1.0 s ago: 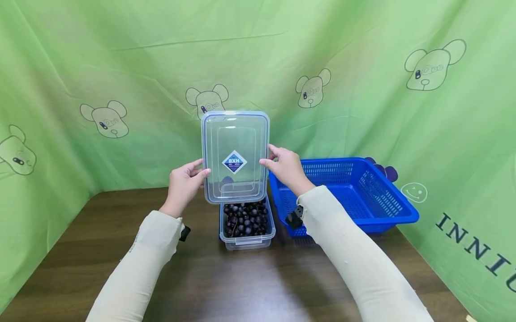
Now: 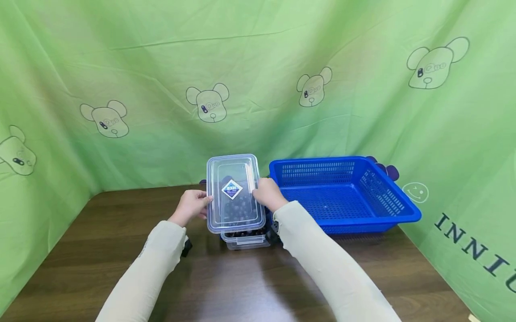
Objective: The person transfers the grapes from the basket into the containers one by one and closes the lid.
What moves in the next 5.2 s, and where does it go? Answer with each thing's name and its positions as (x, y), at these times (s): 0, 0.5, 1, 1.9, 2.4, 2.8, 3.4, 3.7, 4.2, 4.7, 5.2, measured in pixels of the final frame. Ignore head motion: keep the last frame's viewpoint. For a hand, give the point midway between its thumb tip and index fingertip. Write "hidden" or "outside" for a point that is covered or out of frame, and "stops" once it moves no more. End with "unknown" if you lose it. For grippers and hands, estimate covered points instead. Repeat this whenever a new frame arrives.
clear plastic lid with diamond label: (234, 192) (235, 200) (239, 203) (235, 206) (236, 206) (237, 204) (237, 204) stops
left hand: (226, 198) (229, 207) (233, 208) (228, 212) stops
right hand: (271, 192) (270, 193) (274, 196) (271, 199) (272, 199) (272, 195) (271, 195) (272, 195) (270, 197) (270, 197) (274, 206)

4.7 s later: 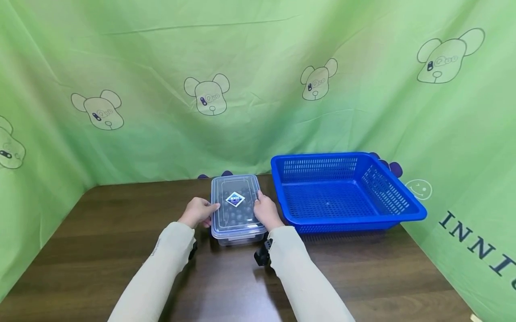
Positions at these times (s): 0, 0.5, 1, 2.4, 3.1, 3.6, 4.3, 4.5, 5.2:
clear plastic lid with diamond label: (237, 205) (236, 205) (227, 213) stops
clear plastic container of grapes: (239, 218) (238, 219) (228, 226) stops
left hand: (231, 210) (230, 210) (218, 216) (220, 213) (219, 213) (219, 213) (217, 211) (207, 209) (220, 216)
right hand: (271, 194) (275, 203) (266, 211) (264, 212) (267, 206) stops

